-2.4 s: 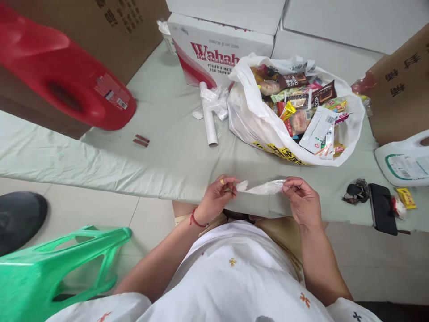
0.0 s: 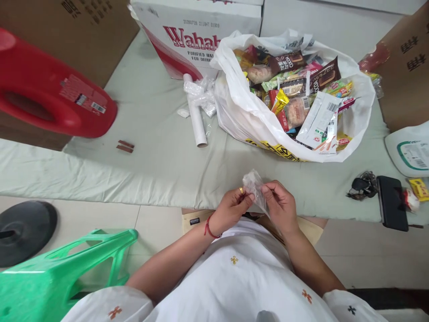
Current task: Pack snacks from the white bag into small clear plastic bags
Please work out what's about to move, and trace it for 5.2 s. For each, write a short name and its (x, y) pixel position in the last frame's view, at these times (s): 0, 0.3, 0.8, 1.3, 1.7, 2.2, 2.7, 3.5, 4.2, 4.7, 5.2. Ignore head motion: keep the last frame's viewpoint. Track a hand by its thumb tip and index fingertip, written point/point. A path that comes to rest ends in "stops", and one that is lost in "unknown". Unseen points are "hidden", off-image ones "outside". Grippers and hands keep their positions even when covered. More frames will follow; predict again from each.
clear plastic wrap sheet: (255, 188) (257, 190) (259, 182) (264, 197) (269, 193) (265, 186) (248, 185) (261, 185) (267, 197) (265, 191) (266, 189)
left hand: (258, 195)/(250, 204) (253, 194)/(246, 200) (251, 193)/(243, 200) (260, 187)/(254, 197) (250, 185)/(245, 193) (266, 196)/(258, 210) (245, 183)/(242, 196) (260, 193)/(252, 201) (261, 183)/(252, 194) (249, 184)/(242, 192) (252, 199)/(247, 206)
right hand: (264, 188)/(260, 192) (267, 183)/(265, 193) (270, 182)/(268, 186) (275, 183)/(271, 189) (292, 181)/(288, 187) (290, 176)/(285, 184) (292, 173)/(281, 180) (274, 186)/(274, 193) (266, 193)/(269, 200) (284, 190)/(289, 196) (287, 182)/(286, 187)

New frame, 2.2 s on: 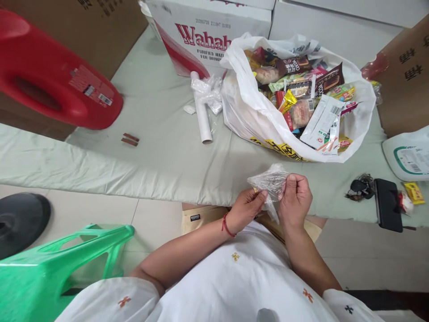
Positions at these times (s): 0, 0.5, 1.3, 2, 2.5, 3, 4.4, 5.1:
clear plastic wrap sheet: (269, 183) (253, 182) (266, 182) (270, 194) (269, 187) (270, 186) (270, 181) (265, 186)
left hand: (271, 192)/(261, 206) (251, 179)/(246, 192) (266, 188)/(257, 197) (265, 180)/(256, 191) (255, 180)/(246, 188) (257, 194)/(251, 202) (257, 181)/(254, 190) (235, 180)/(231, 188)
right hand: (294, 174)/(289, 182) (296, 171)/(284, 178) (278, 183)/(278, 190) (270, 189)/(272, 197) (288, 187)/(291, 194) (290, 180)/(288, 186) (282, 177)/(276, 175) (297, 177)/(300, 182)

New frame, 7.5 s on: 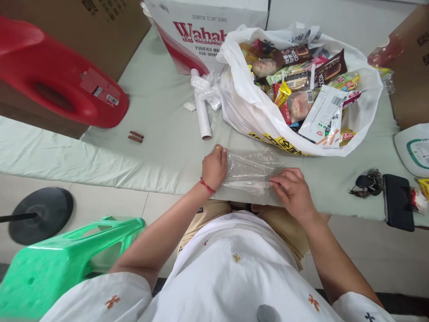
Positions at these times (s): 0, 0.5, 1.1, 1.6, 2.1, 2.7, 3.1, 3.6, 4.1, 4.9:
clear plastic wrap sheet: (249, 172) (249, 169) (251, 174) (239, 180) (244, 180) (235, 199) (228, 198) (225, 196) (226, 183) (245, 178)
left hand: (223, 149)/(224, 156) (219, 146)/(214, 144) (218, 204)/(223, 204) (197, 206)/(203, 203) (222, 173)/(215, 174) (213, 193)/(209, 176) (212, 172)/(216, 168) (207, 178)/(211, 164) (200, 159)/(196, 152) (236, 177)/(241, 163)
right hand: (273, 184)/(267, 178) (286, 197)/(278, 196) (293, 197)/(285, 195) (286, 202)/(278, 204) (310, 191)/(300, 186) (243, 176)/(246, 171) (248, 164)/(248, 157) (246, 170)/(250, 168) (270, 156)/(272, 159) (276, 147)/(277, 145)

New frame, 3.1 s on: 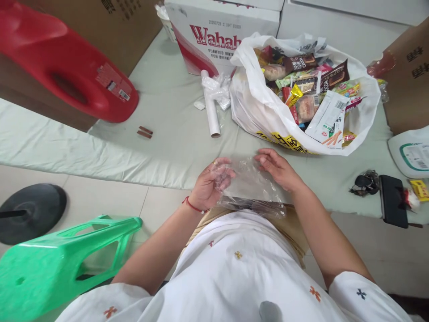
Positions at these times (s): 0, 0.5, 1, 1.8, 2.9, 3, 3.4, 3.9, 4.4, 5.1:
clear plastic wrap sheet: (251, 185) (250, 183) (245, 177) (256, 175) stops
white snack packet: (326, 115) (326, 115) (326, 115) (326, 115) (326, 115) (326, 113) (347, 119) (333, 135) (248, 175) (250, 175)
white snack packet: (334, 137) (334, 137) (334, 137) (334, 137) (334, 137) (334, 137) (334, 137) (334, 137) (334, 137) (363, 98)
left hand: (226, 165)/(229, 163) (223, 170)/(224, 159) (212, 154)/(209, 148) (245, 174)/(249, 161) (233, 170)/(235, 154) (233, 170)/(235, 154) (232, 170)/(235, 154) (231, 170)/(234, 154) stops
right hand: (260, 160)/(257, 155) (258, 165)/(260, 164) (278, 154)/(279, 157) (283, 147)/(282, 146) (341, 133)/(343, 132) (317, 122)/(337, 115) (335, 127)/(345, 127) (325, 144)/(336, 125) (262, 172)/(256, 155) (348, 117)/(348, 103)

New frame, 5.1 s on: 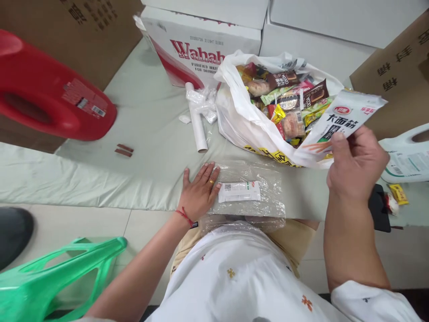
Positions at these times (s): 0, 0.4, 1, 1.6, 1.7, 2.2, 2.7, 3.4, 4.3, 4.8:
white snack packet: (340, 123) (232, 194) stops
yellow snack packet: (278, 115) (278, 115) (278, 115) (309, 108) (289, 115) (301, 115) (226, 184) (224, 180) (230, 179) (230, 179)
left hand: (218, 185)/(221, 168) (213, 183)/(220, 168) (221, 187)/(221, 168) (222, 187)/(221, 168) (222, 187)/(221, 168) (220, 187)/(221, 169) (215, 184)/(220, 168) (215, 183)/(219, 168) (222, 173)/(223, 172) (224, 201)/(223, 206)
right hand: (329, 139)/(328, 125) (234, 186)/(229, 189) (282, 129)/(286, 119) (299, 98)/(302, 104) (283, 112)/(289, 113) (281, 123)/(283, 121) (227, 187)/(223, 177) (226, 204)/(224, 183) (232, 199)/(229, 181) (235, 194)/(234, 180)

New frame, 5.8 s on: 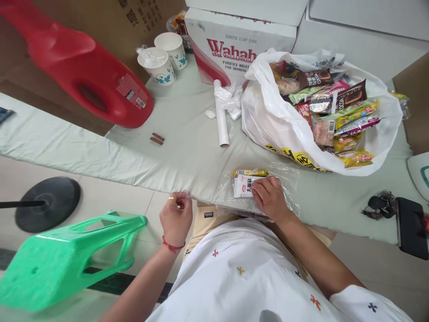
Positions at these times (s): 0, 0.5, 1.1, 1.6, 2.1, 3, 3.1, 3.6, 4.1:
clear plastic wrap sheet: (260, 186) (258, 188) (258, 185) (258, 191) (253, 193) (257, 193) (256, 194) (254, 189) (243, 188)
white snack packet: (247, 186) (247, 186) (247, 186) (254, 186) (260, 186) (260, 189) (259, 190) (253, 191) (248, 189)
yellow snack packet: (251, 174) (251, 174) (251, 174) (263, 179) (251, 181) (250, 185) (250, 185) (245, 183) (241, 180)
left hand: (191, 196)/(190, 196) (218, 178)/(216, 182) (253, 172)/(249, 163) (258, 191)/(254, 192) (248, 201)/(255, 198) (246, 204)/(257, 196) (247, 203)/(255, 197) (231, 202)/(250, 196) (231, 201)/(233, 200)
right hand: (254, 189)/(250, 189) (253, 189)/(251, 189) (252, 191)/(249, 190) (254, 196)/(249, 193) (271, 203)/(262, 202) (270, 224)/(259, 223) (268, 224)/(258, 224) (263, 176)/(259, 178) (261, 176)/(258, 178)

